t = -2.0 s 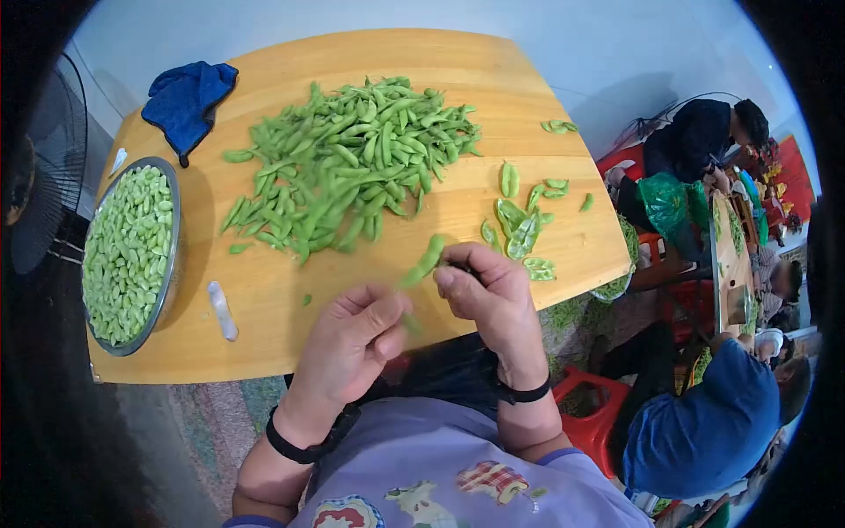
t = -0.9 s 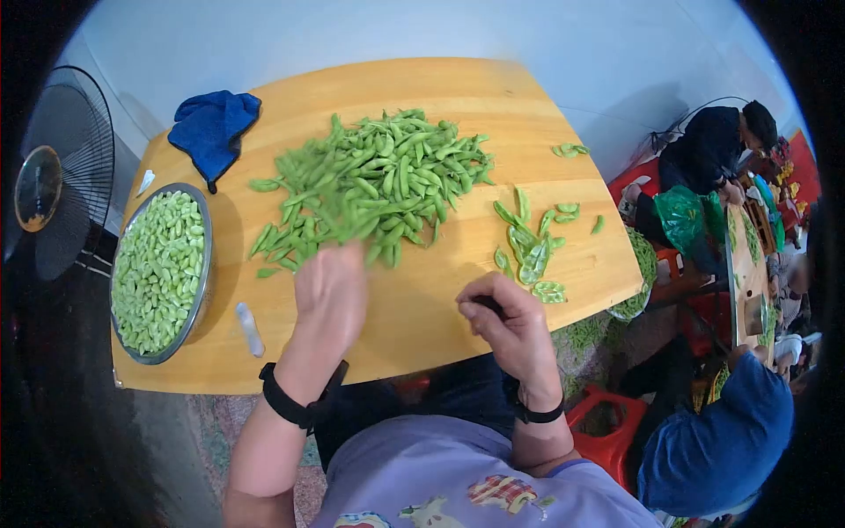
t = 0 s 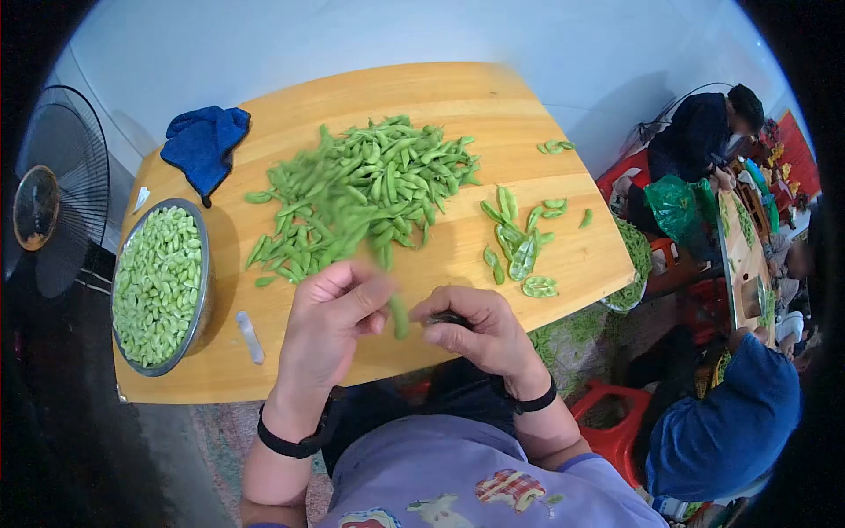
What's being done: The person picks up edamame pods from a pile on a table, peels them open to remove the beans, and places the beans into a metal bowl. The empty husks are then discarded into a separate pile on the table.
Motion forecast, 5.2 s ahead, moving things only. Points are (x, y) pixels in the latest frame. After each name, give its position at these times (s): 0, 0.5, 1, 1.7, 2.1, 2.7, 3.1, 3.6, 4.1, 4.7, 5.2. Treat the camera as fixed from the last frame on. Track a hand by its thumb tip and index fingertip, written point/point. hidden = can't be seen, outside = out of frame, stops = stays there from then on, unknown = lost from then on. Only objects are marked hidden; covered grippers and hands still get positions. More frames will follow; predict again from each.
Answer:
green edamame pod: (399, 315) (419, 319) (423, 329) (424, 316) (424, 270) (421, 244) (422, 256) (381, 276) (405, 268) (434, 258) (421, 279)
small black peeling tool: (448, 319) (452, 330) (457, 332) (464, 336) (467, 266) (437, 245) (445, 254) (410, 277) (420, 262) (457, 247) (449, 266)
left hand: (382, 277)/(387, 284) (414, 287)/(413, 291) (421, 303)/(420, 309) (436, 321)/(427, 323) (418, 259)/(430, 252) (414, 222)/(429, 218) (414, 237)/(416, 228) (384, 251)/(374, 246) (397, 260)/(399, 246) (427, 249)/(419, 252) (442, 291)/(425, 274)
right hand: (423, 335)/(415, 319) (428, 347)/(431, 329) (423, 358)/(436, 345) (432, 344)/(442, 342) (449, 272)/(448, 284) (423, 248)/(435, 251) (429, 253)/(443, 258) (391, 275)/(415, 281) (413, 261)/(436, 267) (444, 243)/(463, 253) (437, 263)/(457, 274)

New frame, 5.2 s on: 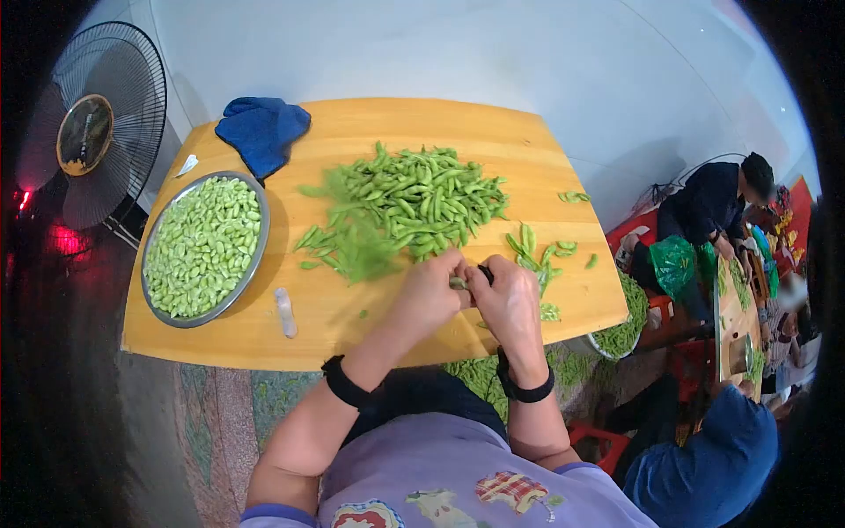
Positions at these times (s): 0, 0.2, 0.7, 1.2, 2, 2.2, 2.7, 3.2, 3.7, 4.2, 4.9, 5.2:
green edamame pod: hidden hidden hidden hidden hidden hidden (503, 262) (507, 278) (519, 281) (517, 297) (510, 295) (499, 290)
small black peeling tool: (483, 275) (482, 276) (482, 272) (444, 314) (512, 315) (528, 313) (535, 284) (526, 283) (537, 290) (538, 301) (536, 300) (513, 307)
left hand: (474, 295)/(462, 279) (468, 294)/(455, 284) (441, 284)/(442, 290) (345, 211)/(350, 207) (404, 203)/(391, 212) (418, 210)/(415, 212) (498, 247)/(496, 250) (518, 262)/(514, 263) (530, 267)/(527, 270) (529, 280)/(525, 283) (517, 285)/(516, 290) (493, 283)/(495, 285)
right hand: (475, 271)/(488, 283) (470, 274)/(478, 283) (468, 266)/(476, 272) (441, 318)/(439, 296) (501, 316)/(505, 310) (514, 317)/(517, 311) (520, 288)/(518, 269) (513, 292)/(518, 284) (523, 299)/(528, 290) (521, 307)/(518, 299) (518, 302)/(518, 304) (500, 304)/(509, 300)

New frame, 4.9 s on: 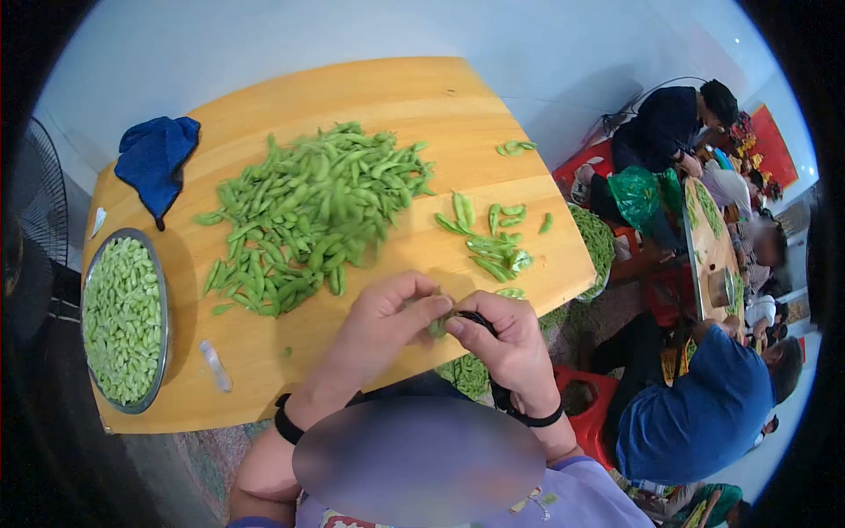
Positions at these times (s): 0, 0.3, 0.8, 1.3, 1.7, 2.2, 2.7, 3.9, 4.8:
green edamame pod: (438, 321) (424, 315) (430, 303) (410, 313) (450, 279) hidden hidden hidden hidden
small black peeling tool: (474, 321) (443, 338) (447, 328) (421, 335) (469, 299) (517, 264) (515, 282) (422, 324) (446, 334)
left hand: (446, 306)/(446, 310) (416, 306)/(420, 304) (417, 312)/(413, 305) (399, 314)/(407, 310) (394, 309)/(405, 304) (91, 289)/(92, 276) (227, 235)/(226, 215) (410, 304)/(411, 295) (425, 308)/(418, 306)
right hand: (450, 329)/(452, 329) (427, 336)/(436, 330) (431, 324)/(439, 320) (423, 337)/(427, 331) (455, 298)/(463, 292) (503, 263)/(506, 246) (504, 280)/(504, 276) (410, 340)/(411, 322) (428, 351)/(431, 338)

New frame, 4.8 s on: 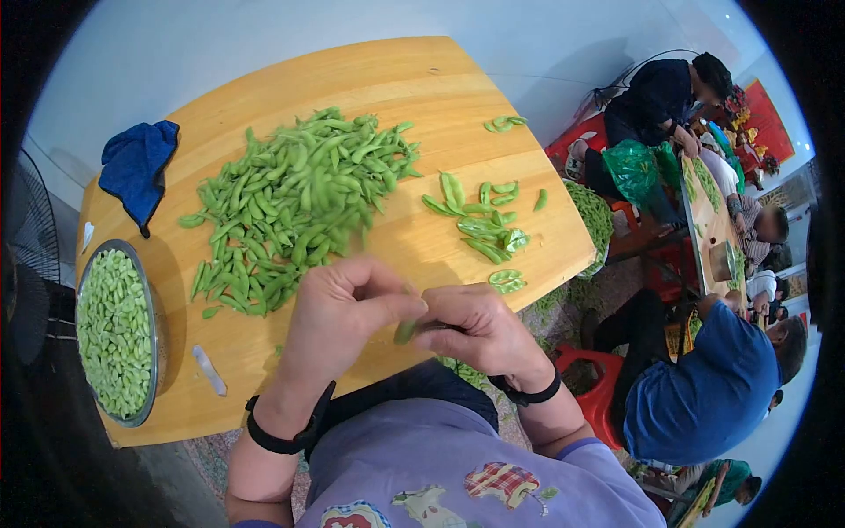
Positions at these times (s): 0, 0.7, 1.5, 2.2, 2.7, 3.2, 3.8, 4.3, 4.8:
green edamame pod: (405, 329) (417, 294) (425, 291) (396, 294) (384, 314) (422, 281) (466, 236) (460, 220) (477, 285)
green edamame pod: hidden hidden hidden hidden hidden hidden hidden (410, 208) (454, 224)
small black peeling tool: (436, 326) (451, 325) (451, 318) (422, 324) (399, 341) (446, 310) (502, 248) (486, 242) (508, 253)
left hand: (411, 300)/(404, 298) (421, 304)/(408, 300) (416, 289)/(419, 284) (388, 303)/(396, 289) (373, 311)/(378, 301) (371, 317)/(374, 308) (308, 241)/(298, 229) (412, 230)/(401, 211) (454, 213)/(456, 214)
right hand: (418, 345)/(420, 331) (419, 332)/(421, 326) (429, 325)/(436, 322) (409, 318)/(415, 315) (395, 341)/(399, 335) (427, 311)/(430, 299) (486, 244)/(492, 245) (468, 243)/(474, 231) (498, 257)/(488, 250)

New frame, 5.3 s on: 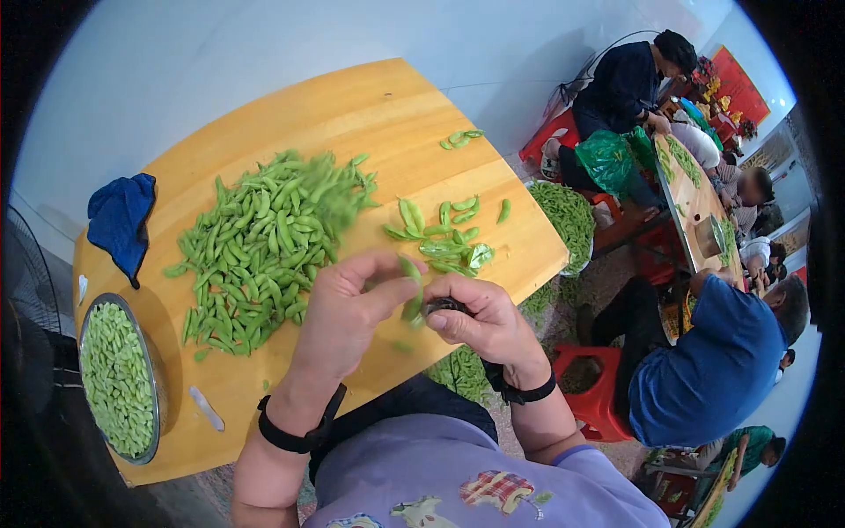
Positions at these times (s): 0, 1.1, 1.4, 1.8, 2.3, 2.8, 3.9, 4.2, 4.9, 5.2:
green edamame pod: (413, 290) (419, 319) (416, 325) (416, 334) (419, 338) (415, 326) (338, 342) (334, 306) (330, 299) (326, 311)
small black peeling tool: (445, 306) (451, 323) (448, 326) (447, 331) (454, 345) (441, 344) (364, 342) (365, 321) (362, 326) (372, 325)
left hand: (416, 285)/(416, 269) (413, 313)/(420, 301) (407, 299)/(413, 304) (411, 307)/(416, 317) (421, 352)/(417, 339) (405, 328)/(410, 303) (335, 302)/(335, 317) (329, 301)/(321, 309) (330, 312)/(335, 303) (329, 318)/(336, 314)
right hand: (430, 320)/(421, 309) (435, 344)/(433, 338) (424, 340)/(425, 331) (423, 344)/(422, 337) (442, 358)/(436, 357) (420, 355)/(423, 349) (348, 352)/(355, 342) (349, 330)/(362, 325) (348, 331)/(357, 324) (348, 329)/(355, 320)

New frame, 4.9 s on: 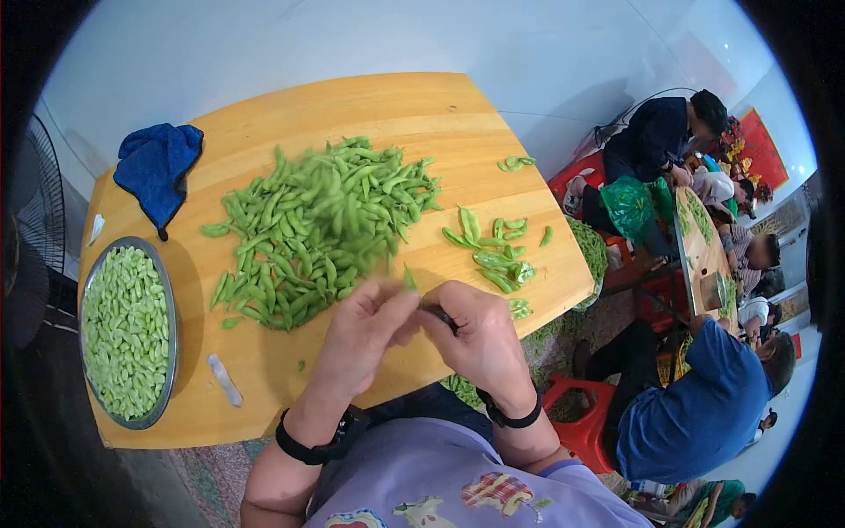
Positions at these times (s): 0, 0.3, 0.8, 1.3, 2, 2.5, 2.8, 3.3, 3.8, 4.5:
green edamame pod: (411, 285) (403, 297) (435, 293) (447, 308) (456, 328) (461, 336) (477, 308) hidden hidden hidden
green edamame pod: hidden hidden hidden hidden hidden hidden hidden (454, 329) (449, 300) (455, 308)
small black peeling tool: (440, 315) (446, 316) (465, 311) (474, 326) (470, 358) (491, 351) (504, 326) (514, 307) (484, 325) (485, 329)
left hand: (408, 298)/(411, 291) (405, 304)/(412, 301) (423, 318)/(436, 335) (450, 349)/(440, 350) (442, 335)/(447, 333) (449, 332)/(450, 322) (454, 331)/(455, 319) (430, 332)/(432, 324) (451, 347)/(460, 342) (447, 338)/(442, 333)
right hand: (424, 319)/(435, 313) (423, 317)/(429, 309) (449, 315)/(447, 315) (448, 329)/(451, 332) (457, 353)/(464, 345) (471, 347)/(479, 338) (486, 331)/(489, 317) (497, 316)/(491, 301) (473, 330)/(463, 331) (469, 341)/(466, 329)

